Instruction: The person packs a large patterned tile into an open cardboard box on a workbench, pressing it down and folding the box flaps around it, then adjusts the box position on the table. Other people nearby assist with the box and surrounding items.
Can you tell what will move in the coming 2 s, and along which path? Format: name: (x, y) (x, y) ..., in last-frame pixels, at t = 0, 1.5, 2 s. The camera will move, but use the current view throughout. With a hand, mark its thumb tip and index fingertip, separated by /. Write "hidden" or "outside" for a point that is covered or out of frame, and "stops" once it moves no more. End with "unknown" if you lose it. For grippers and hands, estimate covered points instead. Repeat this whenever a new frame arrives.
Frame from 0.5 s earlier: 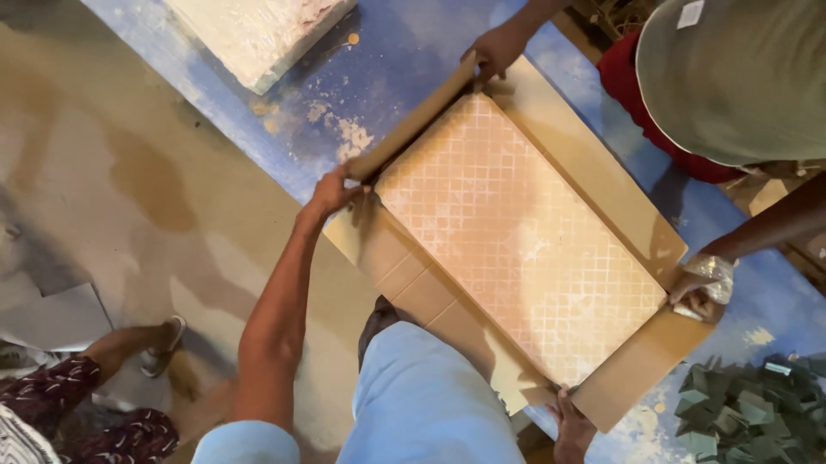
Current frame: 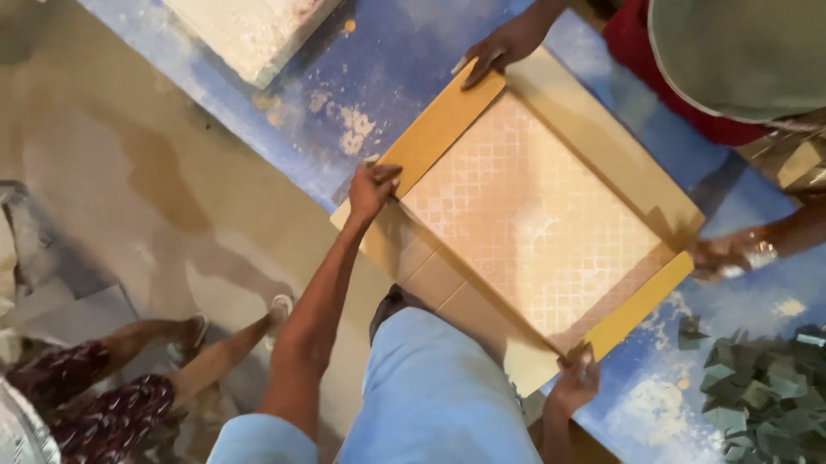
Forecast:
yellow cardboard box: (523, 222) (516, 200) (607, 198)
large patterned tile: (529, 219) (513, 200) (593, 188)
left hand: (397, 184)/(394, 166) (492, 308)/(525, 283) (558, 292)/(583, 267)
right hand: (578, 355)/(590, 345) (595, 387)/(581, 373) outside

